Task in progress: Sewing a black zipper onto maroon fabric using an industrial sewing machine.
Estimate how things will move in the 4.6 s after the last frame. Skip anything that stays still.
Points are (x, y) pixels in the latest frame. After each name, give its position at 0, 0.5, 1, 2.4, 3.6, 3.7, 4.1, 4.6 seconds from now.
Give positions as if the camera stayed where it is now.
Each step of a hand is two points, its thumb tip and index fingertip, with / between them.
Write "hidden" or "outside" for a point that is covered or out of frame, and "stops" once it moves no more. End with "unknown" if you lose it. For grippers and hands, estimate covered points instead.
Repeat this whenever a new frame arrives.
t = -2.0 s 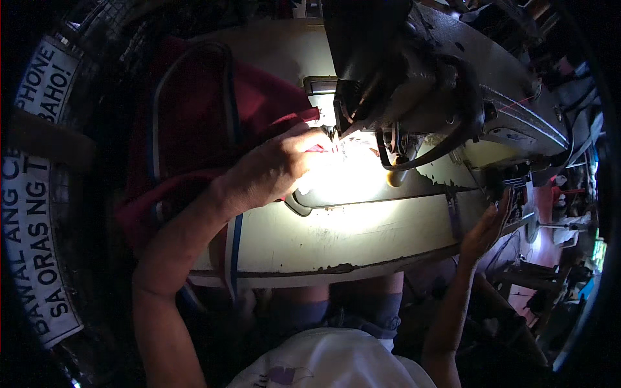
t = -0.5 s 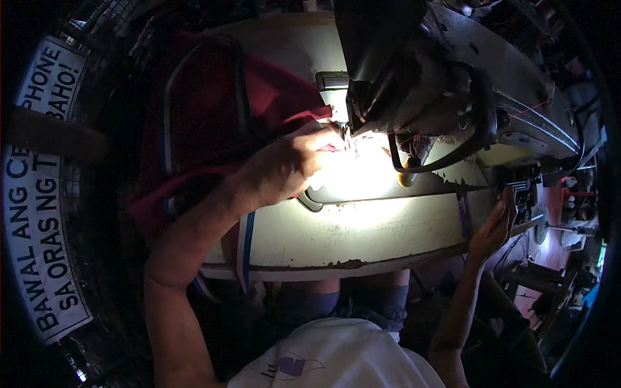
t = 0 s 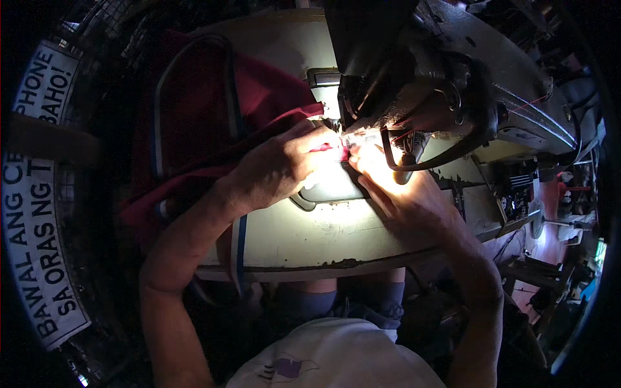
maroon fabric bag panel with black zipper and striped straps: (213, 131) (215, 127) (210, 124) (211, 115) (213, 123) (207, 117) (204, 119) (183, 172)
black sewing machine handwheel: hidden hidden hidden (573, 144) (562, 130) (569, 140) (566, 139) (578, 156)
left hand: (323, 167)/(334, 162) (325, 170)/(330, 167) (320, 164)/(333, 159) (311, 153)/(329, 145) (330, 128)/(328, 123) (330, 129)/(330, 121) (299, 72)/(296, 70) (249, 105)/(243, 104)
right hand: (375, 184)/(373, 175) (370, 175)/(374, 172) (490, 196)/(496, 174) (502, 201)/(505, 188) (563, 106)/(561, 100) (572, 123)/(569, 113) (561, 106)/(557, 97) (556, 154)/(564, 144)

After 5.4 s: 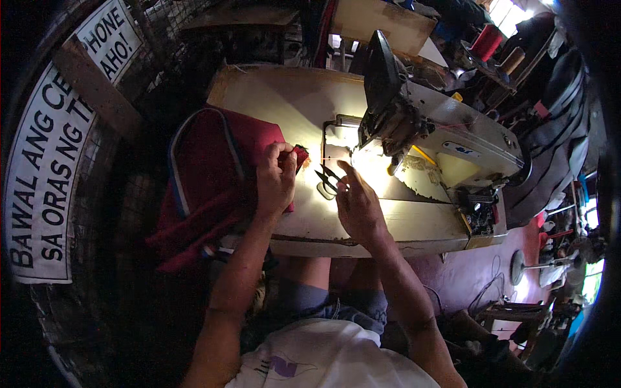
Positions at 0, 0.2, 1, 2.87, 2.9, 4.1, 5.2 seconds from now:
maroon fabric bag panel with black zipper and striped straps: (218, 179) (216, 179) (248, 188) (258, 197) (259, 197) (255, 189) (259, 186)
thread snips: (330, 178) (323, 168) (367, 186) (361, 200) (361, 200) (440, 209) (440, 209)
left hand: (294, 153)/(291, 149) (294, 152)/(291, 148) (335, 197)/(334, 176) (346, 181)/(345, 168) (347, 182)/(345, 169) (300, 177)/(306, 164) (350, 209)/(351, 199)
right hand: (339, 189)/(341, 168) (324, 174)/(331, 162) (363, 207)/(360, 182) (359, 207)/(369, 203) (359, 206)/(368, 202) (344, 204)/(343, 183) (360, 203)/(358, 191)

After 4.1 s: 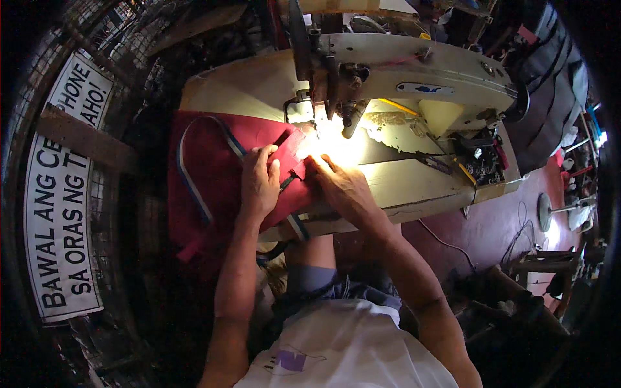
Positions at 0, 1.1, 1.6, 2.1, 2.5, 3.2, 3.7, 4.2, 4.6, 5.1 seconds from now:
left hand: (273, 163)/(275, 148) (330, 182)/(328, 172) (328, 185)/(324, 181) (322, 179)/(316, 179) (328, 177)/(313, 168) (302, 167)/(303, 159) (317, 158)/(316, 147) (324, 165)/(328, 164) (335, 181)/(331, 161) (336, 180)/(330, 172)
right hand: (323, 178)/(317, 157) (337, 174)/(333, 162) (344, 176)/(341, 172) (337, 177)/(344, 171) (341, 178)/(351, 167) (341, 197)/(327, 176) (337, 197)/(322, 175) (339, 167)/(342, 160) (348, 167)/(352, 160) (352, 158)/(357, 151)

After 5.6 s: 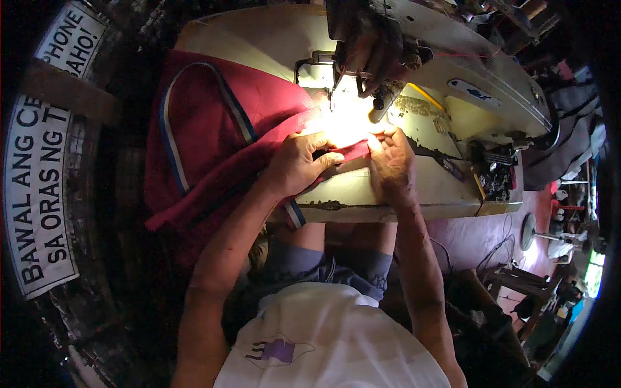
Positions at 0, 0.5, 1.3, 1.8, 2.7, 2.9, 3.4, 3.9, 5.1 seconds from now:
left hand: (343, 160)/(338, 152) (340, 162)/(339, 146) (332, 157)/(339, 143) (341, 161)/(342, 149) (338, 177)/(335, 158) (338, 176)/(336, 160) (339, 158)/(337, 140) (345, 157)/(345, 147) (344, 143)/(344, 137)
right hand: (370, 144)/(373, 133) (371, 146)/(370, 144) (372, 154)/(370, 150) (373, 142)/(374, 140) (353, 163)/(347, 159) (350, 167)/(348, 164) (350, 166)/(344, 159) (350, 161)/(347, 151) (347, 167)/(353, 144)

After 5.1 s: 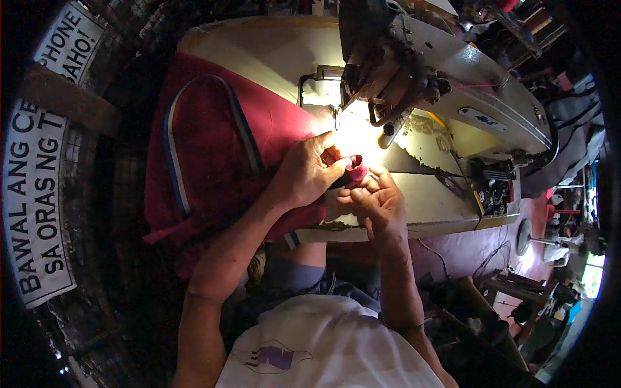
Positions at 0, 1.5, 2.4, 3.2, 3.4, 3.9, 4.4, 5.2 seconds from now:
maroon fabric bag panel with black zipper and striped straps: (225, 157) (229, 157) (231, 156) (230, 156) (229, 155) (231, 156) (235, 163) (235, 150)
left hand: (351, 163)/(352, 157) (346, 169)/(351, 163) (356, 169)/(359, 155) (327, 133)/(334, 139) (329, 136)/(336, 142) (344, 140)/(340, 142) (341, 141)/(337, 136) (325, 164)/(342, 151)
right hand: (354, 189)/(360, 164) (360, 168)/(366, 159) (360, 170)/(365, 158) (349, 157)/(346, 145) (343, 157)/(339, 145) (354, 166)/(353, 150) (349, 163)/(346, 147) (354, 165)/(351, 153)

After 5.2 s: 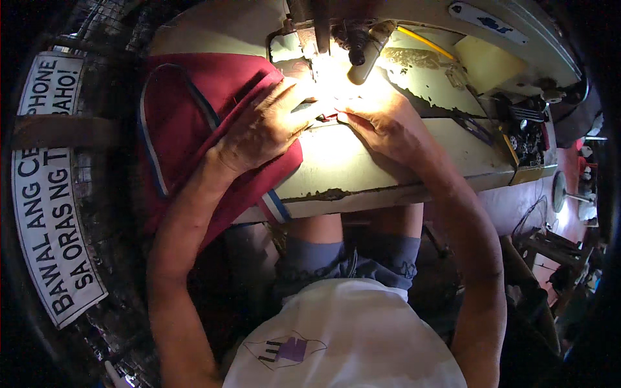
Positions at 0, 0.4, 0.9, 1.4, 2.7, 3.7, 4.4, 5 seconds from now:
maroon fabric bag panel with black zipper and striped straps: (206, 131) (205, 125) (208, 120) (205, 121) (201, 122) (196, 110) (195, 110) (195, 116)
left hand: (311, 124)/(328, 105) (310, 128)/(330, 111) (305, 134)/(330, 117) (293, 133)/(317, 113) (318, 127)/(326, 108) (305, 100)/(316, 84) (302, 100)/(314, 87) (309, 101)/(312, 84)
right hand: (347, 120)/(340, 105) (353, 122)/(342, 107) (358, 125)/(342, 105) (360, 146)/(337, 119) (353, 130)/(339, 116) (351, 128)/(334, 102) (346, 121)/(331, 100) (343, 118)/(332, 95)

